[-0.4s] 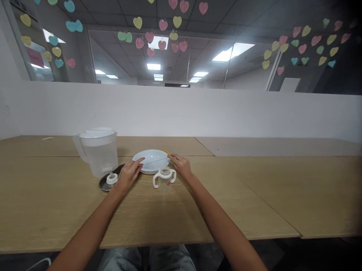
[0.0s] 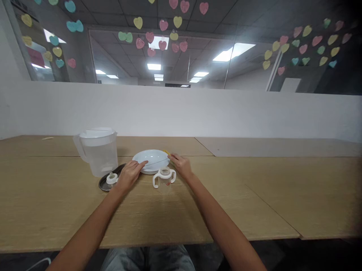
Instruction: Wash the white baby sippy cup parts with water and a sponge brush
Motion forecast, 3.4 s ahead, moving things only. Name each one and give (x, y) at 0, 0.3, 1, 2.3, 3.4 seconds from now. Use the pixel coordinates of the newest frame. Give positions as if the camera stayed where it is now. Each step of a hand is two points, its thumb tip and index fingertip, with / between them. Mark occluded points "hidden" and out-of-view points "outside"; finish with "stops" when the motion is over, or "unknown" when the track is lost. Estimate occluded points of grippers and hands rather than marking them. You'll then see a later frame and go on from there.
clear sippy cup straw: (144, 165) (147, 166) (145, 160) (146, 159) (152, 164)
left hand: (141, 168)/(147, 162) (142, 169)/(150, 164) (141, 166)/(143, 159) (138, 163)/(139, 162) (142, 167)/(148, 161)
right hand: (173, 159)/(168, 157) (173, 159)/(168, 156) (173, 159)/(168, 156) (172, 156)/(168, 151) (160, 161)/(165, 166)

